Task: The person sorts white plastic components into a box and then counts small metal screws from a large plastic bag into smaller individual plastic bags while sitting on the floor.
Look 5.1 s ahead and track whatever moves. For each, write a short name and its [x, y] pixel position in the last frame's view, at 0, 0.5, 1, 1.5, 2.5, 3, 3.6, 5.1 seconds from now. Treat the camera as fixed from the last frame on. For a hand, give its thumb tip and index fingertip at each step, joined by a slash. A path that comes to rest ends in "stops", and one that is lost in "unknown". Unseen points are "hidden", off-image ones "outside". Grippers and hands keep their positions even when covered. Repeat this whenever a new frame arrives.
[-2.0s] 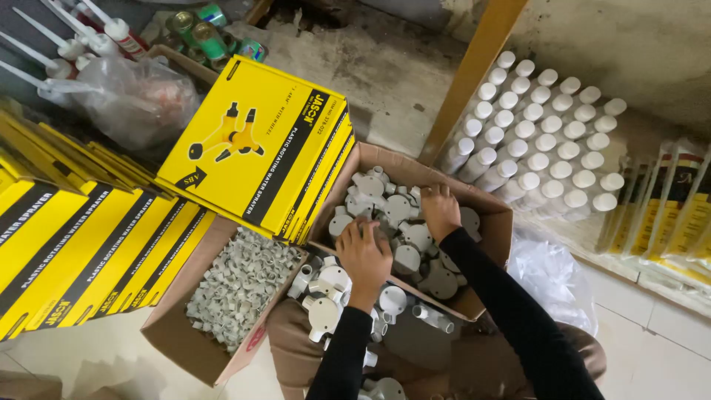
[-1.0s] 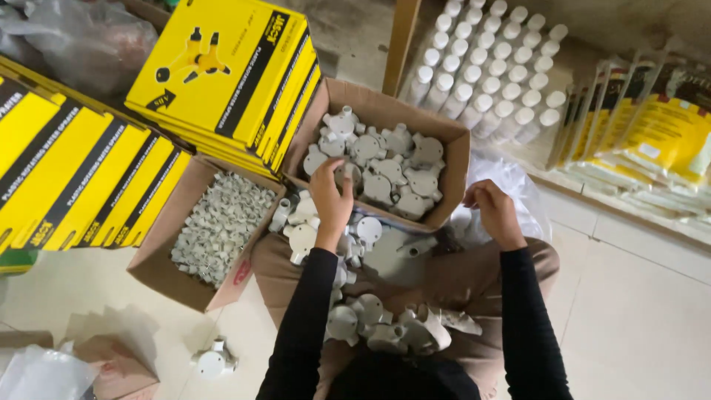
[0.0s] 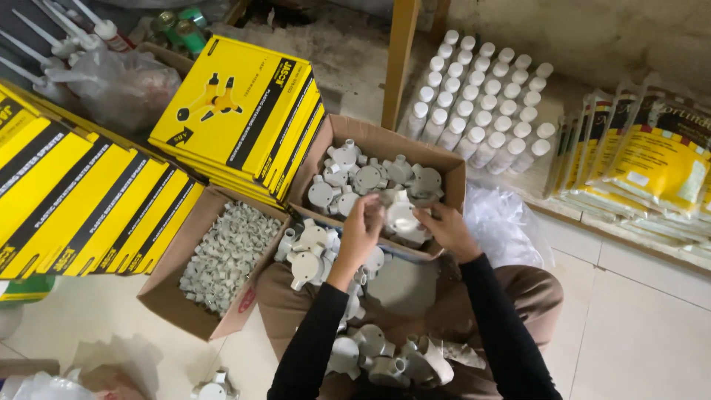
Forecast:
white round junction box: [402, 217] [376, 186] hidden hidden hidden hidden hidden hidden
white round junction box: [461, 245] [461, 245] [461, 245] [468, 240] [422, 173] stops
bunch of white junction boxes: [383, 361] [383, 361] [383, 361] [383, 361] [383, 361] [383, 361] [396, 364] [372, 243]
left hand: [384, 212]/[378, 198] [374, 194]/[367, 187] [369, 204]/[367, 201] [368, 210]/[367, 208] [369, 190]/[371, 183] [374, 320]/[379, 310] [376, 385]/[386, 358] [384, 230]/[382, 228]
right hand: [412, 211]/[416, 212] [379, 179]/[390, 184] [480, 214]/[479, 210] [455, 246]/[480, 232] [415, 190]/[430, 159] [418, 319]/[413, 293] [411, 363]/[408, 342] [410, 199]/[398, 180]

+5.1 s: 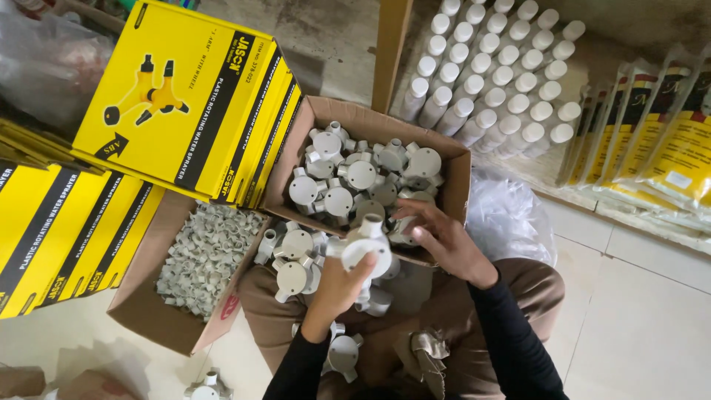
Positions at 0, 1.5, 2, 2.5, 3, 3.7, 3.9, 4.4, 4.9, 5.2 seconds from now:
white round junction box: hidden [386, 274] [384, 263] [383, 277] [331, 213] [317, 173] [303, 180] [299, 190] stops
white round junction box: hidden [405, 303] [400, 298] [401, 310] [401, 243] [349, 201] [347, 202] [342, 205] stops
white round junction box: hidden hidden hidden hidden hidden [334, 276] [334, 276] [334, 276] [301, 274] [310, 274]
left hand: [380, 259]/[377, 247] [364, 246]/[370, 233] [387, 282]/[368, 263] [380, 277]/[374, 279] [323, 204]/[313, 197] [310, 192]/[299, 191] [301, 193]/[299, 183] [289, 252]/[285, 234] [310, 292]/[279, 269] [326, 290]/[292, 272]
right hand: [411, 224]/[396, 196] [472, 240]/[459, 244] [399, 293]/[405, 263] [396, 318]/[403, 288] [400, 243]/[409, 218] [319, 167]/[332, 157] [309, 181]/[318, 176] [344, 217]/[334, 215] [329, 290]/[343, 262] [330, 290]/[345, 269]

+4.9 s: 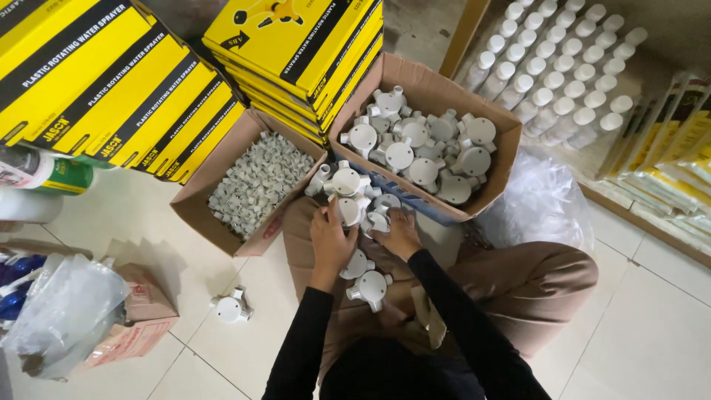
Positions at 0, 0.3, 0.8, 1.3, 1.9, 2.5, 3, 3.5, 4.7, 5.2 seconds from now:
white round junction box: [348, 211] [356, 214] [359, 214] [425, 160] [433, 169] [428, 169] [428, 169] hidden hidden hidden
white round junction box: [378, 220] [382, 220] [389, 228] [468, 173] [458, 190] [469, 181] stops
white round junction box: hidden hidden hidden hidden hidden [365, 220] [370, 224] [361, 152] [365, 128] [376, 128]
white round junction box: hidden hidden hidden hidden hidden [387, 222] [389, 232] [417, 150] [431, 166] [427, 165]
left hand: [355, 226]/[333, 197] [370, 226]/[342, 205] [373, 223]/[347, 201] [426, 179]/[435, 132] [432, 189]/[450, 161] [354, 200]/[353, 189] [381, 234]/[362, 215] [368, 137]/[342, 121] [392, 132]/[380, 107] [404, 151]/[400, 125]
right hand: [370, 232]/[385, 212] [371, 232]/[386, 219] [379, 234]/[388, 220] [470, 166]/[484, 155] [454, 178]/[459, 173] [422, 197]/[417, 189] [385, 240]/[394, 224] [429, 150]/[440, 139] [414, 131]/[412, 119] [422, 152]/[430, 137]

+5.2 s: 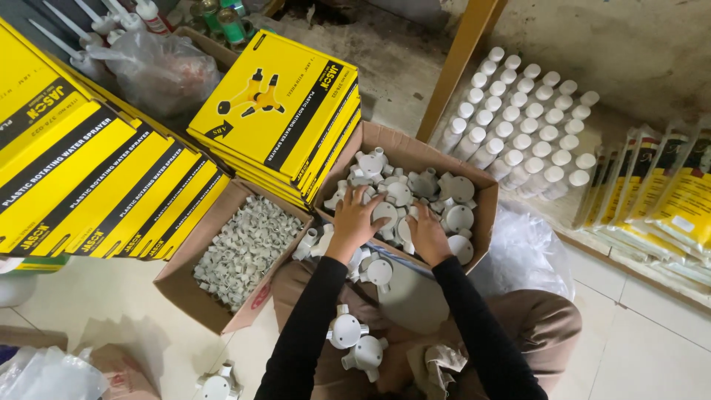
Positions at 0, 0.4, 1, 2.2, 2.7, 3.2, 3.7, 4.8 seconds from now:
white round junction box: [345, 330] [345, 330] [345, 330] [345, 330] [345, 330] [345, 324] [370, 311] [403, 193]
white round junction box: [368, 352] [368, 352] [368, 352] [368, 352] [368, 352] [366, 351] [358, 350] [434, 186]
white round junction box: [379, 271] [379, 271] [381, 271] [450, 212] [460, 214] [460, 213] [460, 213] hidden
left hand: [389, 220]/[383, 195] [342, 231]/[347, 216] [372, 286]/[365, 263] [447, 230]/[441, 224] [374, 251]/[373, 249] [353, 334]/[326, 321] [374, 314]/[366, 296] [406, 194]/[386, 182]
right hand: [407, 218]/[413, 202] [431, 242]/[425, 231] [383, 277]/[383, 280] [457, 207]/[450, 195] [474, 229]/[468, 215] [362, 358]/[377, 336] [361, 357]/[376, 313] [425, 189]/[438, 174]

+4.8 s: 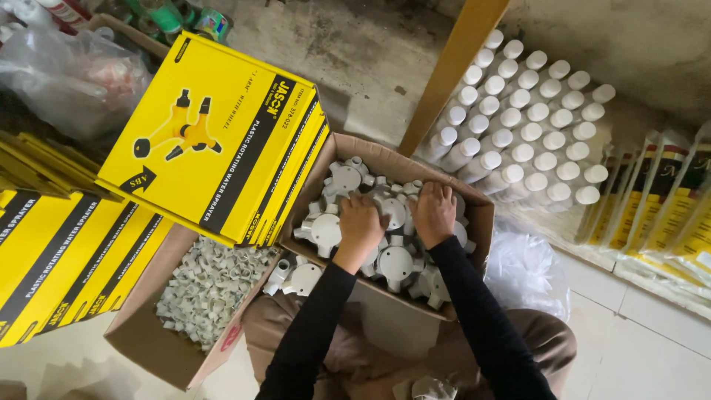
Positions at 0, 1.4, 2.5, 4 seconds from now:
white round junction box: [306, 278] [307, 278] [353, 175] hidden
white round junction box: hidden [325, 304] [394, 209] [381, 212]
white round junction box: hidden hidden [335, 298] [319, 297]
left hand: [389, 217]/[367, 203] [303, 279]/[294, 275] [358, 178]/[357, 159] [311, 305]/[305, 294]
right hand: [412, 206]/[426, 190] [321, 293]/[326, 289] [394, 191]/[394, 176] [305, 301]/[334, 286]

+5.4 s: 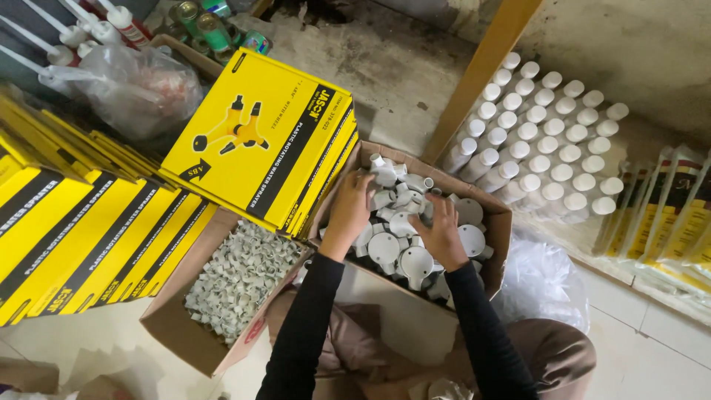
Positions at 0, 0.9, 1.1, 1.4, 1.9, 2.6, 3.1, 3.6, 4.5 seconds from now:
white round junction box: outside outside outside outside outside outside outside outside [411, 254]
white round junction box: hidden [320, 258] [324, 251] [327, 270] [343, 222] [352, 185] [347, 178] stops
white round junction box: hidden [337, 270] [338, 270] [340, 289] [402, 244] [385, 188] [378, 184] stops
left hand: [370, 193]/[374, 179] [315, 273]/[311, 255] [322, 275]/[324, 251] [328, 291]/[328, 280] [344, 243]/[333, 229] [365, 214]/[359, 189] [255, 372]/[250, 360] outside/[200, 399] [395, 312]/[385, 286]
right hand: [410, 219]/[427, 196] [329, 279]/[342, 256] [325, 281]/[344, 258] [328, 305]/[344, 277] [407, 249]/[421, 249] [389, 192]/[401, 175] [332, 296]/[324, 284] outside/[235, 394] [427, 244]/[433, 237]

